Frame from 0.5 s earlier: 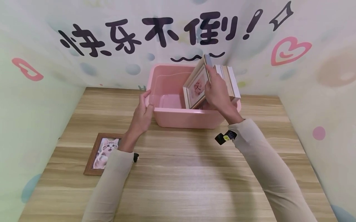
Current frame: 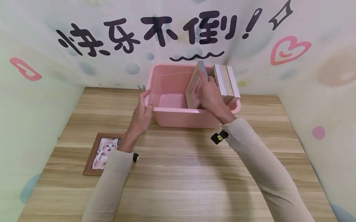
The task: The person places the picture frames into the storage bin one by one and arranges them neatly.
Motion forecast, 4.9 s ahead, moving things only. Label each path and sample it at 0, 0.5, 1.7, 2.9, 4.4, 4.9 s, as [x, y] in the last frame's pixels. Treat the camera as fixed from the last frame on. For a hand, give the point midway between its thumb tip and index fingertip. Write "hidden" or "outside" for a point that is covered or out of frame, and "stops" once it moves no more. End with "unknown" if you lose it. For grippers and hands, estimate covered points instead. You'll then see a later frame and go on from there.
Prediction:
blue-edged picture frame with pink picture: [196, 86] [197, 87] [203, 87] [206, 90] stops
right hand: [200, 77] [198, 79] [206, 80] [227, 88] stops

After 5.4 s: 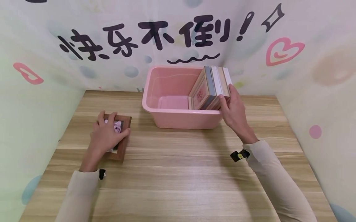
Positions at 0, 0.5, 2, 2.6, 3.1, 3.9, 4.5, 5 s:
brown wooden frame with cat photo: [114, 138] [117, 111] [183, 68] [192, 72] [197, 79] [197, 91] [197, 95] [198, 95]
left hand: [122, 121] [122, 95] [190, 63] [198, 72] [201, 76] [200, 90] [200, 94] [202, 88]

